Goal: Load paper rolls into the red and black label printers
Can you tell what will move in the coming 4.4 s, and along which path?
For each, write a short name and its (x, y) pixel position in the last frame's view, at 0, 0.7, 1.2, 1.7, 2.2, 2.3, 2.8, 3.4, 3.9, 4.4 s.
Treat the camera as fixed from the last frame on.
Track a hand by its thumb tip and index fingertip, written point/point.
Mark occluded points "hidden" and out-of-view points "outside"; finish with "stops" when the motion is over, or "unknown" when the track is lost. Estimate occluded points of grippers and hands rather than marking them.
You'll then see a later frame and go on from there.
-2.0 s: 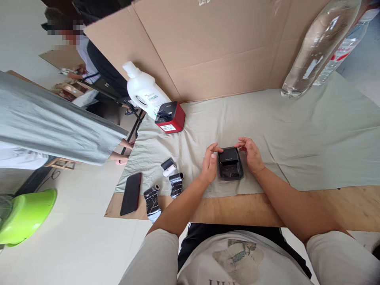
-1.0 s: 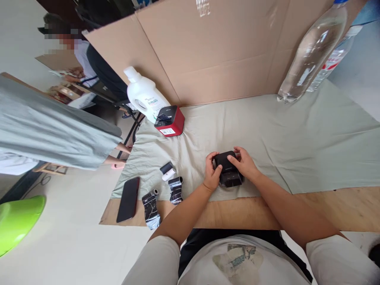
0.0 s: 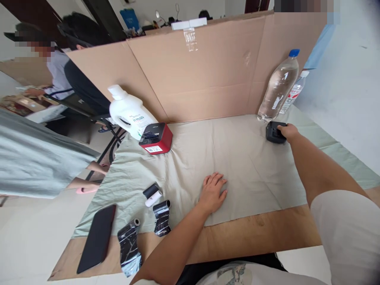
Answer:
red label printer with black lid: (156, 139) (157, 138) (163, 139) (212, 168) (220, 174) stops
paper roll with long black tail: hidden hidden hidden hidden hidden hidden hidden (218, 176) (221, 176) (181, 193)
left hand: (224, 190)/(228, 181) (164, 140)/(139, 138) (168, 142)/(146, 137) (225, 185)/(197, 167) (205, 186)/(201, 177) (205, 182)/(201, 170) (208, 184)/(195, 160) (208, 168)/(211, 162) (226, 173)/(221, 170) (176, 190)/(172, 179)
right hand: (277, 125)/(283, 128) (217, 177)/(214, 176) (217, 177)/(213, 178) (229, 164)/(224, 160) (233, 166)/(227, 156) (231, 171)/(225, 163) (225, 184)/(223, 179) (226, 183)/(229, 163) (228, 183)/(228, 166) (228, 182)/(227, 167)

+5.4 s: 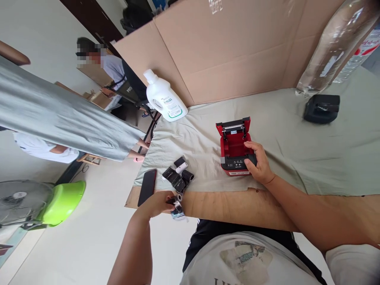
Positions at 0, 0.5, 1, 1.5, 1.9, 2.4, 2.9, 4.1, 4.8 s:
red label printer with black lid: (236, 150) (239, 146) (239, 149) (240, 150) (238, 149) (237, 150) (235, 153) (186, 114) (185, 116)
paper roll with black printed tail: (176, 204) (239, 157) (236, 158) (236, 158) hidden hidden hidden hidden hidden
left hand: (175, 207)/(174, 203) (235, 152)/(237, 146) (233, 137)/(235, 137) (220, 151)/(226, 140) (220, 160)/(227, 152) (220, 160)/(224, 151) (223, 162)/(220, 147) (181, 122)/(179, 119) (228, 158)/(230, 148)
right hand: (245, 159)/(245, 145) (244, 159)/(247, 143) (245, 159)/(240, 158) (245, 161)/(248, 148) (245, 159)/(243, 148) (247, 158)/(242, 150) (253, 147)/(245, 143) (228, 177)/(224, 162) (261, 146)/(262, 137)

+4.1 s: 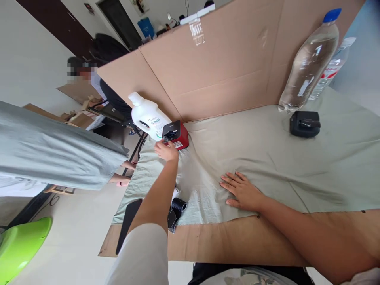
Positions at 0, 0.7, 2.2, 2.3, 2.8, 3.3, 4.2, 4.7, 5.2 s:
black label printer: (305, 124) (305, 124) (233, 176) (232, 175) (237, 178) (238, 177) (242, 194) (241, 193) (242, 195)
white-ended paper roll with black tail: hidden hidden hidden hidden hidden hidden (240, 195) (240, 195) (213, 193)
left hand: (170, 143)/(168, 140) (224, 180)/(224, 167) (227, 172)/(227, 162) (228, 173)/(224, 163) (228, 175)/(231, 164) (229, 173)/(232, 168) (240, 182)/(238, 174) (232, 178)/(230, 178) (247, 194)/(242, 188)
right hand: (225, 203)/(220, 184) (256, 165)/(255, 154) (234, 190)/(239, 160) (230, 192)/(238, 160) (239, 174)/(241, 161) (240, 175)/(241, 162) (249, 168)/(250, 166) (244, 169)/(246, 174) (244, 168)/(247, 175)

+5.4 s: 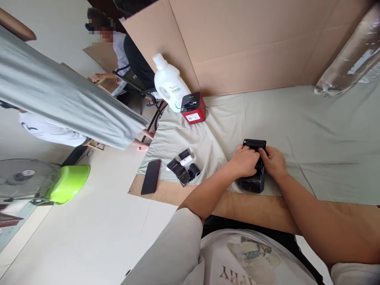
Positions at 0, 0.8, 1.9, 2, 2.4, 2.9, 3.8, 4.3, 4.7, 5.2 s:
paper roll with black printed tail: (194, 172) (194, 172) (194, 172) (194, 172) (194, 172) (194, 172) (249, 178) (258, 173) (257, 172) (263, 173)
paper roll with long black tail: (177, 169) (177, 169) (255, 173) (255, 172) (254, 169) (170, 174) stops
white-ended paper roll with black tail: (216, 159) (193, 155) (190, 155) stops
left hand: (255, 168)/(256, 161) (196, 158)/(196, 150) (252, 169)/(261, 164) (251, 169)/(259, 164) (248, 167)/(256, 158) (171, 172)/(177, 162) (242, 175)/(247, 169) (251, 168)/(255, 164) (250, 167)/(255, 163) (246, 152)/(244, 149)
right hand: (259, 147)/(260, 155) (260, 147)/(261, 156) (259, 148)/(260, 156) (258, 148)/(259, 155) (259, 147)/(260, 156) (259, 147)/(261, 156) (258, 148)/(258, 153) (257, 148)/(258, 154) (257, 148)/(257, 153) (258, 148)/(256, 145)

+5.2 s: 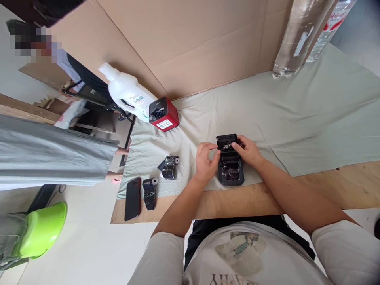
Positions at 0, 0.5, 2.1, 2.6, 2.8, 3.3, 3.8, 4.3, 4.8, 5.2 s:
black label printer: (230, 162) (231, 167) (289, 90) stops
red label printer with black lid: (164, 114) (164, 114) (164, 114) (161, 115) (163, 116) (196, 111) (224, 137) (223, 138) (222, 135) (222, 134)
left hand: (219, 150)/(218, 147) (225, 161)/(223, 148) (239, 178)/(240, 160) (146, 119)/(148, 118) (148, 117)/(151, 117) (184, 120)/(181, 113) (213, 149)/(207, 140) (210, 144)/(201, 124) (209, 143)/(204, 128) (215, 127)/(220, 123)
right hand: (231, 142)/(230, 139) (225, 158)/(225, 152) (289, 73)/(292, 77) (186, 104)/(189, 97) unknown

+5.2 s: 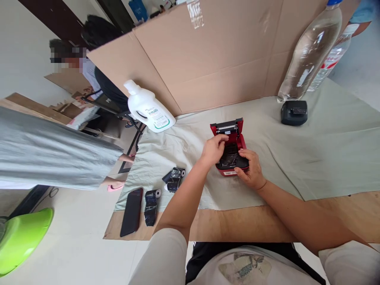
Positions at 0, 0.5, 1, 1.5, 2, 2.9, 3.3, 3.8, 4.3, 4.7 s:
paper roll with black printed tail: (230, 155) (232, 148) (158, 175) (159, 178) (161, 184) stops
white-ended paper roll with black tail: (175, 178) (175, 178) (175, 178) (177, 178) (207, 177) (231, 150) (232, 151) (231, 151) (232, 159) (232, 159)
left hand: (225, 143)/(230, 140) (233, 152)/(236, 144) (159, 172)/(159, 163) (172, 175)/(179, 165) (208, 180)/(213, 165) (231, 152)/(234, 148) (231, 152)/(233, 151) (232, 152)/(235, 147) (231, 137)/(231, 137) (217, 150)/(219, 141)

